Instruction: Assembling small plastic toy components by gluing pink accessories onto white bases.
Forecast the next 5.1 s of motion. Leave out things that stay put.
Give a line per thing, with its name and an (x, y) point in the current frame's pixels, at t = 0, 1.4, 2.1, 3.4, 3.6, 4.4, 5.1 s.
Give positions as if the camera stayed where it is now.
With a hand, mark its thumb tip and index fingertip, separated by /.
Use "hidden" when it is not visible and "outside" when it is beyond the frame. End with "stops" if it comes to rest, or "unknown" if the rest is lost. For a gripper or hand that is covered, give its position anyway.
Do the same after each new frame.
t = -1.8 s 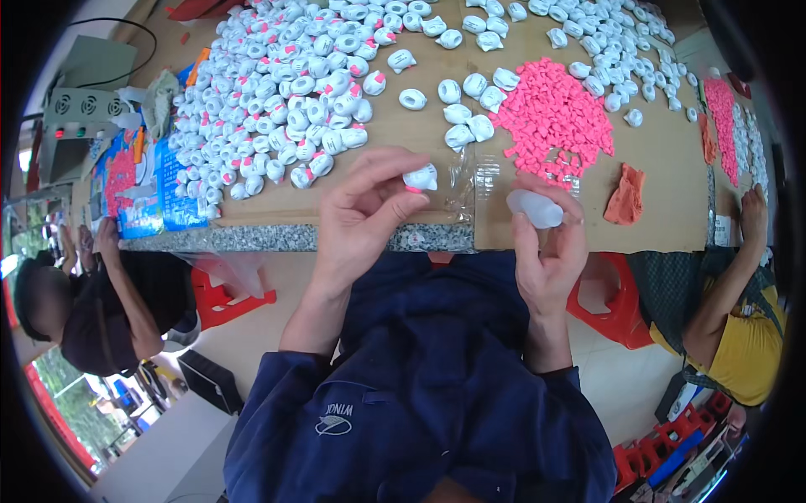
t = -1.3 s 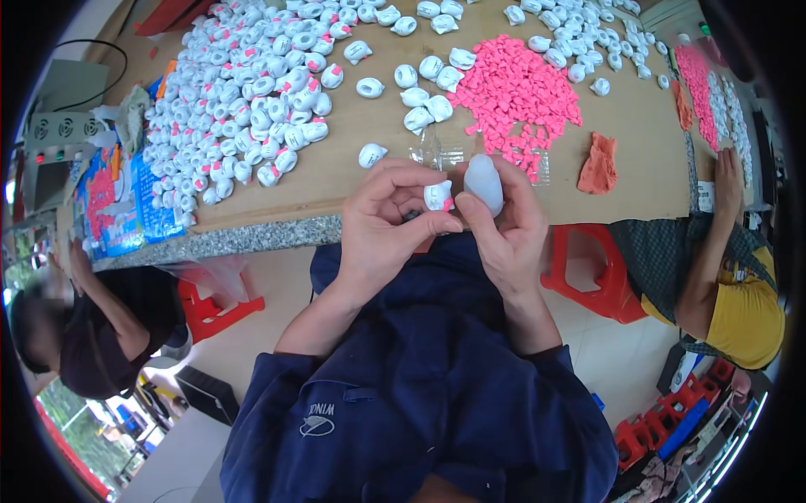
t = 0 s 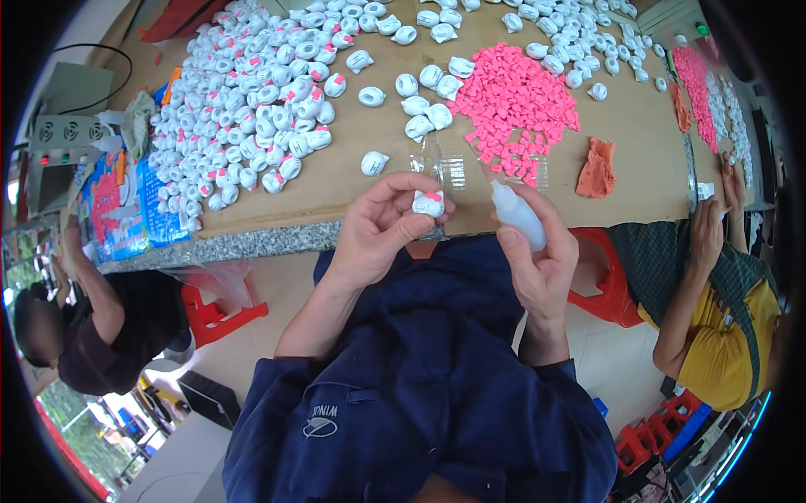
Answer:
translucent glue bottle: (518, 216) (514, 246) (508, 255) (507, 254) (508, 254) (525, 247) (533, 231)
white toy head with pink bow: (428, 204) (425, 195) (419, 197) (415, 189) (415, 191) (414, 197) (419, 206)
left hand: (431, 219)/(434, 188) (405, 195)/(430, 167) (403, 196)/(426, 171) (395, 187)/(418, 163) (394, 185)/(421, 165) (395, 192)/(421, 174) (384, 198)/(421, 182)
right hand: (500, 228)/(514, 187) (490, 255)/(513, 212) (482, 264)/(502, 224) (480, 265)/(502, 223) (482, 264)/(502, 224) (498, 258)/(519, 217) (513, 246)/(530, 207)

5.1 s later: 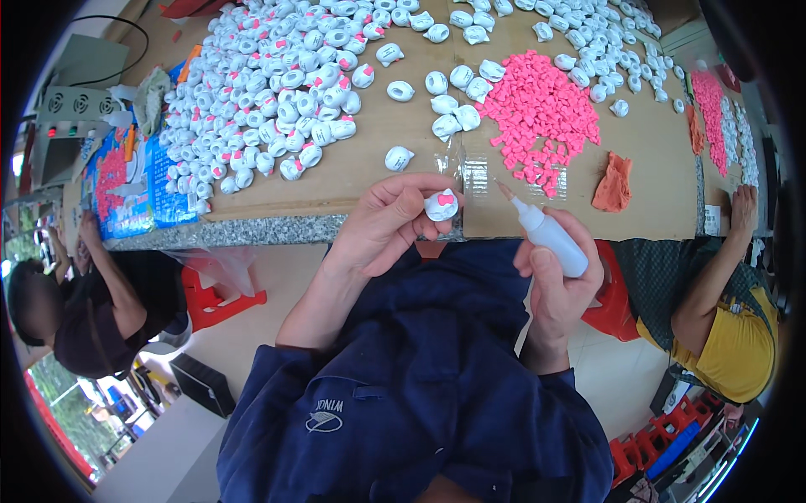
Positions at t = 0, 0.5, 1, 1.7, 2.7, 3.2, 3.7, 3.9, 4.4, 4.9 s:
translucent glue bottle: (550, 239) (533, 229) (513, 233) (514, 231) (544, 233) (547, 250) (546, 252) (547, 253) (556, 255) (553, 246)
white toy head with pink bow: (441, 205) (461, 219) (470, 232) (468, 232) (453, 196) (452, 202) (453, 211) stops
left hand: (407, 194)/(444, 182) (451, 227)/(461, 199) (457, 227)/(469, 214) (453, 221)/(469, 214) (430, 192)/(452, 173) (430, 198)/(453, 180) (434, 203)/(460, 190) stops
right hand: (530, 252)/(549, 215) (511, 235)/(527, 202) (489, 236)/(508, 206) (487, 234)/(508, 203) (524, 238)/(540, 202) (521, 254)/(536, 222) (516, 260)/(535, 225) (520, 260)/(535, 226) (526, 263)/(542, 229) (527, 253)/(540, 226)

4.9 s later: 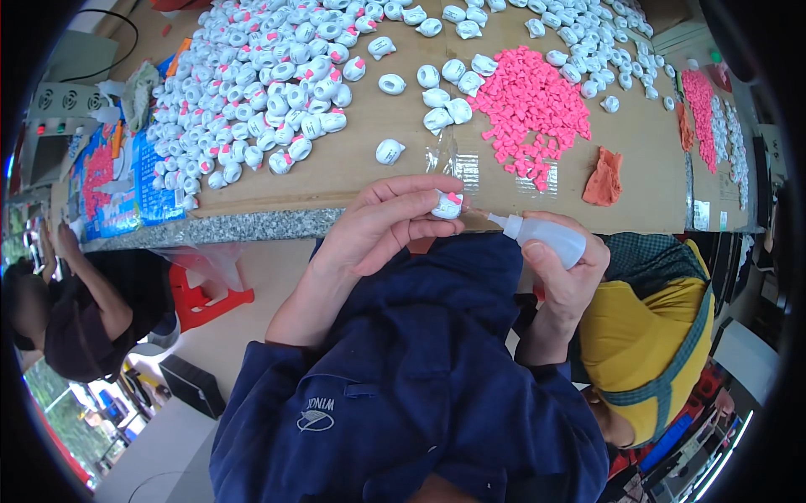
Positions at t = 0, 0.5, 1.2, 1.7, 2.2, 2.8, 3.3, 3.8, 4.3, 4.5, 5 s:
translucent glue bottle: (547, 239) (545, 237) (572, 225) (512, 206) (500, 214) (499, 213) (501, 210) (499, 211) (498, 212) (498, 211) (504, 212)
left hand: (426, 195)/(454, 184) (428, 195)/(455, 184) (423, 192)/(451, 185) (425, 204)/(452, 185) (426, 209)/(453, 194) (428, 212)/(449, 192) (430, 208)/(451, 188) (428, 209)/(450, 191) (428, 213)/(448, 196) (429, 212)/(448, 193) (418, 195)/(444, 191)
right hand: (520, 246)/(533, 219) (521, 242)/(532, 217) (553, 228)/(560, 201) (495, 211)/(507, 174) (470, 220)/(485, 181) (470, 216)/(486, 178) (470, 215)/(486, 174) unknown

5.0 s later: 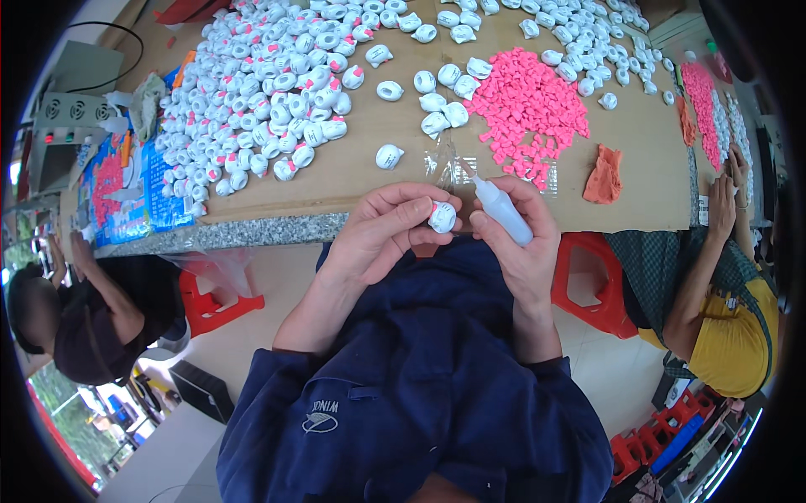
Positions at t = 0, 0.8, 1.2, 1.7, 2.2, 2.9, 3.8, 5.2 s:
translucent glue bottle: (504, 213) (527, 216) (622, 240) (611, 253) (598, 271) (616, 267) hidden (528, 234)
white toy head with pink bow: (442, 216) (373, 98) stops
orange rag: (604, 176) (604, 176) (604, 176) (611, 211) (533, 92) (606, 182) (606, 174) (606, 174)
white toy head: (389, 157) (389, 157) (389, 157) (389, 157) (389, 157) (389, 157) hidden (432, 182)
left hand: (418, 198)/(444, 194) (402, 144)/(404, 127) (573, 190)/(577, 180) (603, 194)/(605, 189) (511, 101)/(533, 85) (582, 186)/(592, 156) (410, 136)/(411, 98) (422, 191)/(431, 164)
right hand: (476, 218)/(492, 180) (502, 219)/(519, 186) (598, 234)/(617, 217) (587, 245)/(608, 228) (574, 268)/(584, 239) (607, 266)/(601, 236) unknown

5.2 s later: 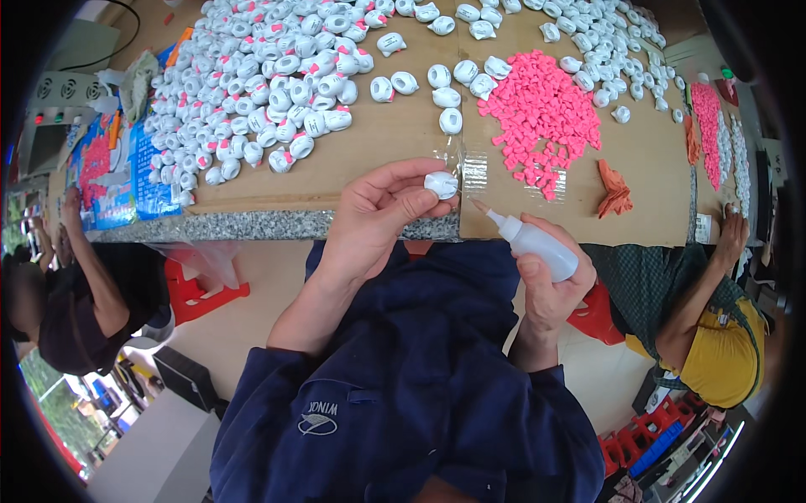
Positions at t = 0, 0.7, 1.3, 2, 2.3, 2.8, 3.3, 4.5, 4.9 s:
translucent glue bottle: (539, 249) (531, 245) (552, 234) (507, 185) stops
white toy head: (441, 185) (441, 185) (440, 185) (448, 216) (466, 224) (482, 219) (484, 223) (482, 236) (431, 176)
small pink bow: hidden hidden hidden hidden (542, 193) (506, 222) (494, 223) hidden (442, 184)
right hand: (517, 255)/(529, 216) (509, 248)/(518, 214) (524, 238)/(543, 204) (545, 210)/(566, 196) (554, 202)/(559, 196) (518, 227)/(526, 224) (501, 231)/(514, 226) (487, 240)/(502, 237) (491, 234)/(511, 225)

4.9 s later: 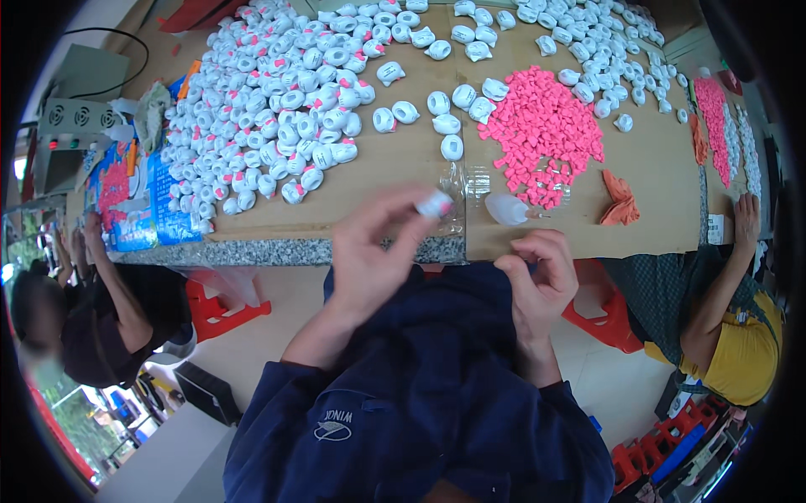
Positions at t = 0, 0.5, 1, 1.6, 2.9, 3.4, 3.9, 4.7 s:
translucent glue bottle: (506, 209) (512, 213) (538, 260) (524, 255) (511, 213) stops
white toy head: (405, 112) (405, 112) (439, 205) (440, 209) (454, 232) (478, 248) (483, 248) (491, 262)
small pink bow: hidden hidden hidden hidden hidden (542, 203) (526, 235) (497, 268)
left hand: (427, 218)/(426, 192) (409, 139)/(410, 117) (436, 220)/(440, 188) (437, 218)/(433, 175) (447, 247)/(449, 212) (464, 261)/(470, 231) (472, 263)/(475, 229) (477, 272)/(489, 251)
right hand: (496, 255)/(516, 246) (502, 230)/(525, 203) (515, 269)/(535, 232) (504, 264)/(518, 231) (501, 233)/(531, 201) (553, 212)/(558, 204) (537, 243)/(542, 233) (500, 268)/(508, 256)

